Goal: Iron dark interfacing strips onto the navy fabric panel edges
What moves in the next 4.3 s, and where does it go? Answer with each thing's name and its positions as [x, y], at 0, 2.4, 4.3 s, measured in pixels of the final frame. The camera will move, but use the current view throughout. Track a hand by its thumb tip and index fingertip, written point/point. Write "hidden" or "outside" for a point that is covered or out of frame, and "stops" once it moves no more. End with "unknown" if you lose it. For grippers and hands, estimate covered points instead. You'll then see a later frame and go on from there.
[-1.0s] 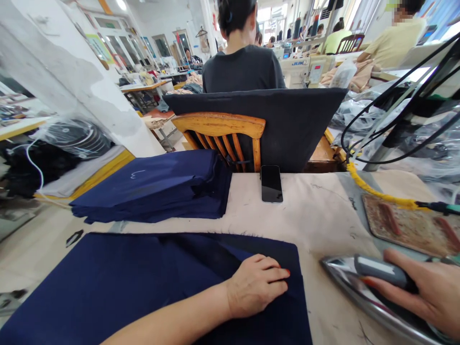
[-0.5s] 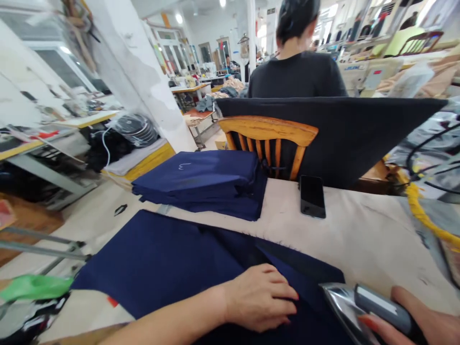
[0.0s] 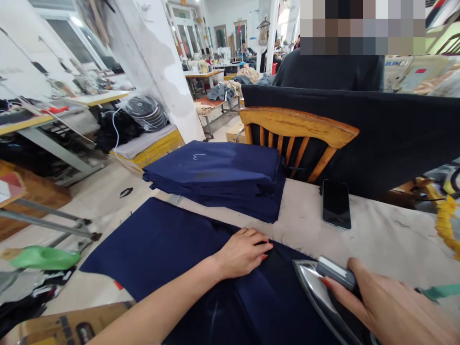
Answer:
steel steam iron: [334, 299] outside hidden
navy fabric panel: [193, 261] [213, 285] [212, 277]
left hand: [266, 256]/[274, 248] [277, 254]/[290, 249] outside
right hand: [340, 284]/[344, 280] outside/[456, 344] unknown

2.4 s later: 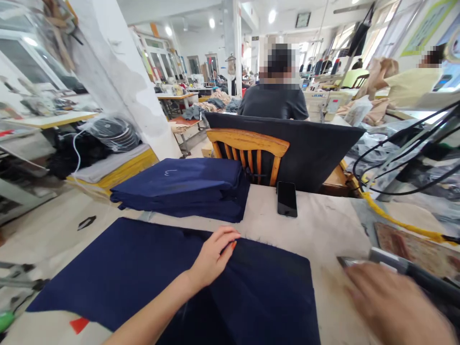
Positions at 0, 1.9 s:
left hand: [232, 243]/[241, 237] outside

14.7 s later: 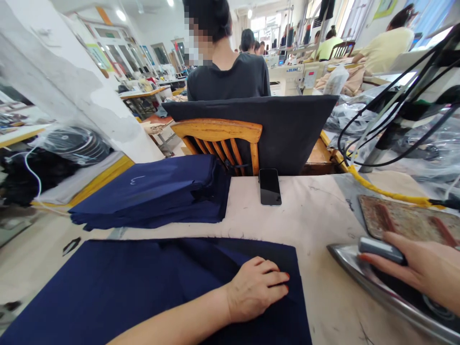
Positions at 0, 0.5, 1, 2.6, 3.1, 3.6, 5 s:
steel steam iron: hidden hidden [267, 270] hidden hidden [386, 280] [386, 280]
navy fabric panel: [158, 287] [153, 290] [135, 292] [132, 300] [131, 308] [141, 305] [145, 302]
left hand: [281, 291]/[287, 290] [263, 319]/[268, 308] [210, 259]/[217, 248] [207, 256]/[215, 235] [197, 249]/[201, 228] [231, 284]/[243, 274] [273, 268]/[262, 265]

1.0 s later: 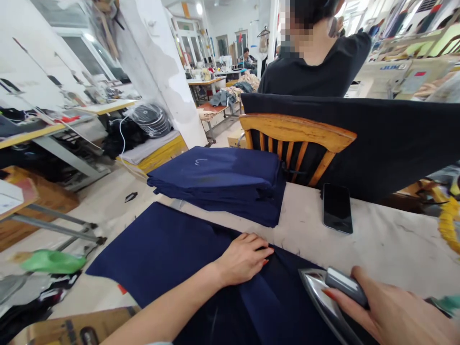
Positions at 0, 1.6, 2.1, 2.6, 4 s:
steel steam iron: [341, 307] hidden hidden outside outside
navy fabric panel: [198, 264] [198, 271] [203, 282] [209, 282] [209, 278]
left hand: [267, 262]/[274, 253] [266, 258]/[279, 240] [261, 248]/[268, 229] [305, 306]/[324, 302] [352, 309]/[330, 295]

